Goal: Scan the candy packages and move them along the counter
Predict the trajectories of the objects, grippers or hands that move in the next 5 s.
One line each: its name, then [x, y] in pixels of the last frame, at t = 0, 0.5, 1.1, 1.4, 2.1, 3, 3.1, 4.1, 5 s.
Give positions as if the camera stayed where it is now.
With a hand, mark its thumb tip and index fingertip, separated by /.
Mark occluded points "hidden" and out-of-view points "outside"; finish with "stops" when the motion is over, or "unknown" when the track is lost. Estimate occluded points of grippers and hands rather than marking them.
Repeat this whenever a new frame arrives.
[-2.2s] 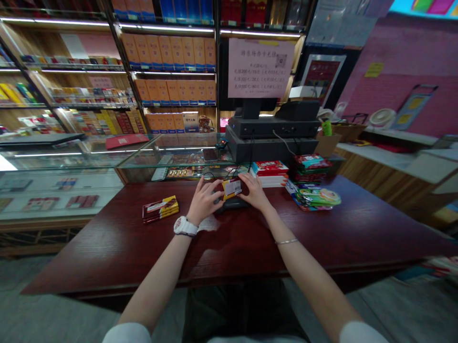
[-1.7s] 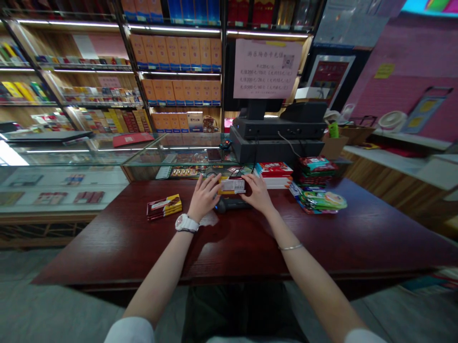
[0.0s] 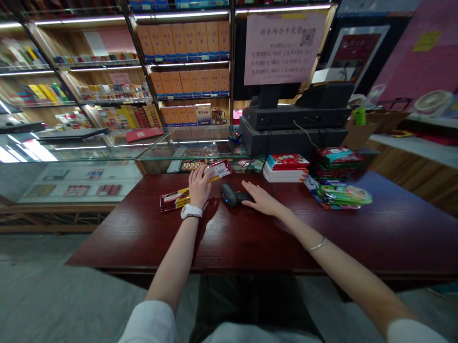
red and yellow candy package: [215, 171] [219, 175] [223, 177] [224, 177] [223, 177] [222, 177] [222, 177] [217, 175] [232, 174]
dark handheld barcode scanner: [234, 196] [234, 196] [245, 200] [244, 195] [264, 172] [251, 184] [251, 184] [230, 192] [244, 195]
left hand: [208, 183]/[214, 172] [211, 185]/[216, 174] [214, 187]/[220, 177] [214, 187]/[220, 177] [213, 188]/[219, 178] [213, 188]/[217, 179] [213, 188]/[217, 179] [210, 185]/[213, 175] [219, 185]/[225, 177]
right hand: [241, 203]/[238, 184] [253, 205]/[246, 189] [250, 207]/[242, 190] [251, 202]/[242, 185] [266, 183]/[271, 162] [256, 193]/[251, 177] [256, 194]/[251, 177] [237, 201]/[223, 195] [242, 190]/[249, 164]

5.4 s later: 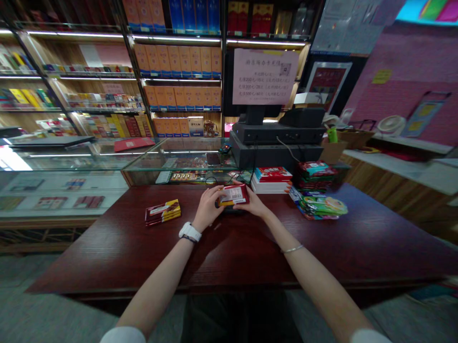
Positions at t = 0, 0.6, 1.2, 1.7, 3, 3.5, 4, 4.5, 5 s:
red and yellow candy package: [233, 195] [234, 193] [231, 194] [241, 197] [279, 212] [280, 211] [281, 208] [281, 200] [279, 199]
left hand: [222, 205]/[226, 197] [225, 206]/[228, 185] [222, 203]/[223, 187] [230, 205]/[232, 188] [272, 219]/[272, 210] [274, 223]/[274, 219] [276, 223]/[275, 217] [276, 215]/[274, 205] [276, 213]/[272, 202]
right hand: [233, 209]/[233, 181] [236, 201]/[232, 183] [239, 198]/[234, 184] [249, 200]/[243, 186] [289, 219]/[282, 209] [290, 217]/[286, 217] [289, 218]/[284, 216] [286, 213]/[281, 204] [282, 213]/[281, 202]

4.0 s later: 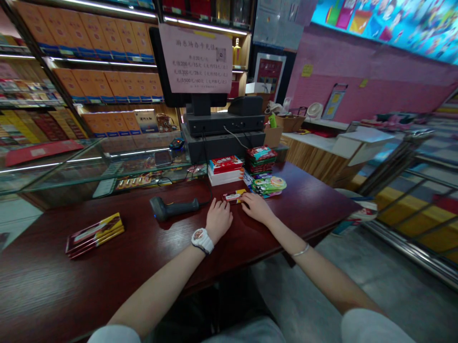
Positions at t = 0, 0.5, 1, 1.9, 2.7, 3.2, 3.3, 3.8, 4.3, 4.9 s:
red and yellow candy package: [235, 196] [235, 188] stops
red and yellow candy package: [94, 232] [94, 232] [94, 232] [94, 232] [94, 232] [94, 232] [94, 232] [94, 232] [92, 221] [150, 183]
left hand: [231, 212]/[231, 205] [231, 203]/[229, 195] [231, 202]/[228, 192] [217, 205]/[216, 195] [112, 233]/[115, 221] [89, 257]/[70, 246] [90, 257]/[72, 244] [88, 259]/[75, 243] [72, 245]/[69, 241] [139, 199]/[130, 192]
right hand: [242, 204]/[239, 203] [240, 200]/[236, 192] [238, 200]/[237, 190] [227, 206]/[220, 192] [147, 223]/[137, 206] [113, 242]/[111, 222] [112, 244]/[111, 222] [116, 246]/[116, 223] [115, 230]/[106, 215] [166, 191]/[163, 187]

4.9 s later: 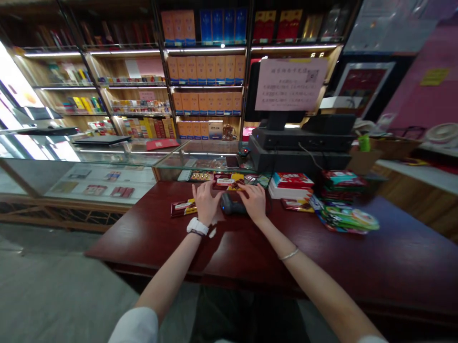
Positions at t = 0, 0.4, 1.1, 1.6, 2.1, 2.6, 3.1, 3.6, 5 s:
red and yellow candy package: [229, 179] [247, 179] [249, 186] [246, 190] [244, 193] [251, 195] [250, 194] [247, 197] [246, 194]
left hand: [221, 189]/[216, 182] [238, 187]/[235, 183] [236, 192]/[236, 189] [233, 195]/[237, 181] [233, 196]/[239, 182] [241, 201]/[256, 194] [245, 202]/[250, 194] [242, 202]/[245, 200] [238, 200]/[246, 194]
right hand: [240, 189]/[237, 185] [257, 189]/[255, 185] [257, 193]/[262, 176] [253, 196]/[255, 182] [245, 205]/[248, 185] [250, 200]/[249, 183] [251, 200]/[246, 189] [249, 201]/[242, 189] [251, 199]/[250, 182]

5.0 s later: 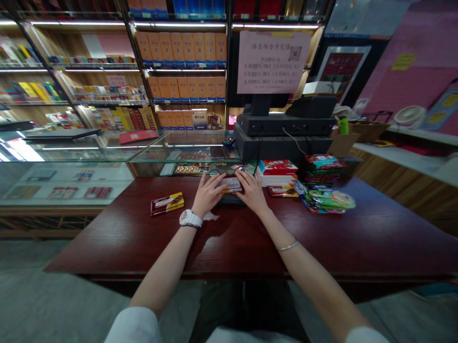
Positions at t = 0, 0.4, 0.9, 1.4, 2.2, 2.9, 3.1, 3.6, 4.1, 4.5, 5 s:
red and yellow candy package: [230, 185] [226, 180] [218, 177] [212, 176] [213, 177] stops
dark handheld barcode scanner: [230, 199] [230, 199] [230, 199] [230, 199] [228, 200] [228, 194] [238, 183] [251, 176] [231, 189] stops
left hand: [222, 192]/[230, 185] [219, 190]/[226, 181] [214, 186]/[217, 181] [209, 183]/[211, 178] [209, 186]/[212, 180] stops
right hand: [236, 190]/[234, 172] [233, 189]/[233, 169] [235, 197]/[233, 177] [233, 206]/[223, 194] [234, 211]/[224, 192] [236, 203]/[224, 186] [239, 196]/[236, 176] [246, 186]/[262, 160] [235, 201]/[229, 185] stops

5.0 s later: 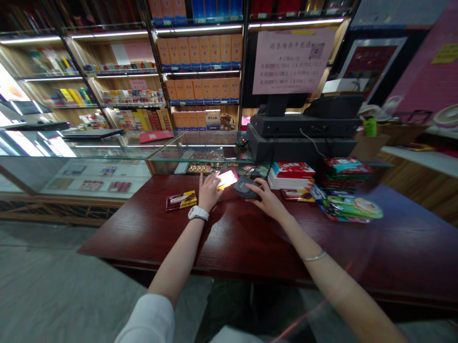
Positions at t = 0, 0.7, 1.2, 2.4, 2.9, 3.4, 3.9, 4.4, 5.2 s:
red and yellow candy package: [225, 180] [223, 179] [220, 176] [224, 176] [250, 184] [258, 186] [260, 188] [261, 189] [259, 191]
dark handheld barcode scanner: [247, 188] [246, 188] [236, 190] [261, 201] stops
left hand: [221, 188]/[224, 183] [221, 187]/[224, 183] [217, 184]/[220, 180] [221, 183]/[223, 179] [243, 190]/[249, 187] [249, 192]/[255, 190] [250, 196]/[257, 188] [251, 197]/[258, 190] [259, 200]/[261, 184]
right hand: [249, 199]/[244, 185] [249, 200]/[243, 187] [239, 202]/[228, 193] [240, 190]/[238, 175] [265, 193]/[270, 170] [266, 193]/[266, 176] [260, 199]/[264, 176] [258, 200]/[263, 178] [262, 197]/[258, 181]

